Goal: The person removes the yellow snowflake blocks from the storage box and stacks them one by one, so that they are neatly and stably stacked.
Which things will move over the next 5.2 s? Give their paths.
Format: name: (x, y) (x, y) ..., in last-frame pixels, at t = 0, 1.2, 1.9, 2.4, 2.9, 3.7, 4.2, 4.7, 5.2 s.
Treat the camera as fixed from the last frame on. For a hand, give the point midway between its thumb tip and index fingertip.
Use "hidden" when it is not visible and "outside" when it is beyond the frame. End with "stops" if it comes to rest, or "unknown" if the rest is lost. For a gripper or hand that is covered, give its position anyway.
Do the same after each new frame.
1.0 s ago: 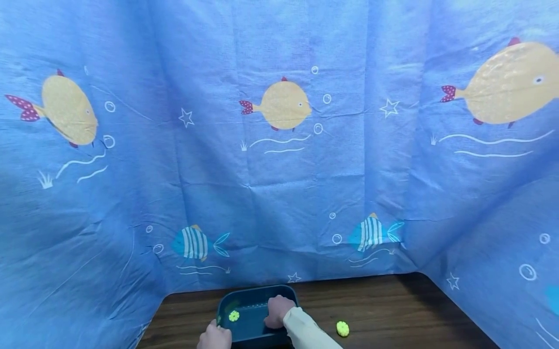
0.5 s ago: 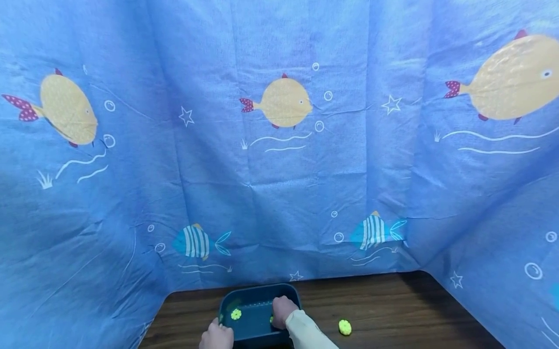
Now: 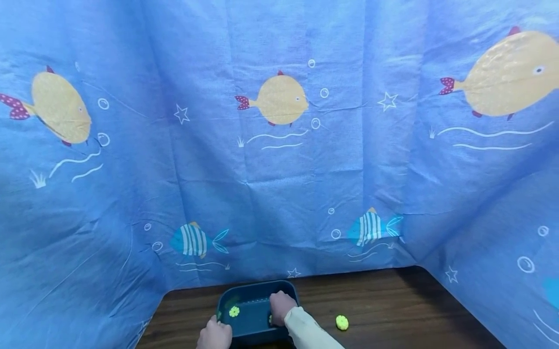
yellow snowflake block: (271, 319) (336, 311) (341, 319) stops
right hand: (272, 319) (343, 309) (345, 319) (346, 320) (343, 317) (262, 308) unknown

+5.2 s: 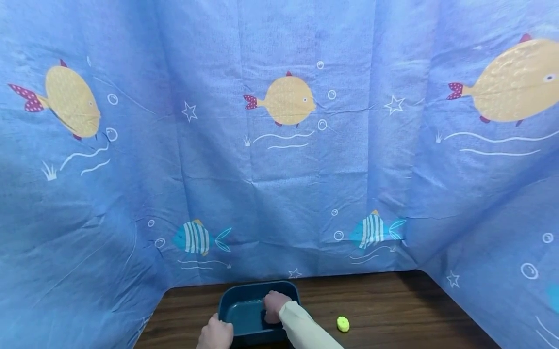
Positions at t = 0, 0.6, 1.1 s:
yellow snowflake block: hidden (271, 323) (317, 289)
right hand: (268, 321) (272, 320) (314, 289)

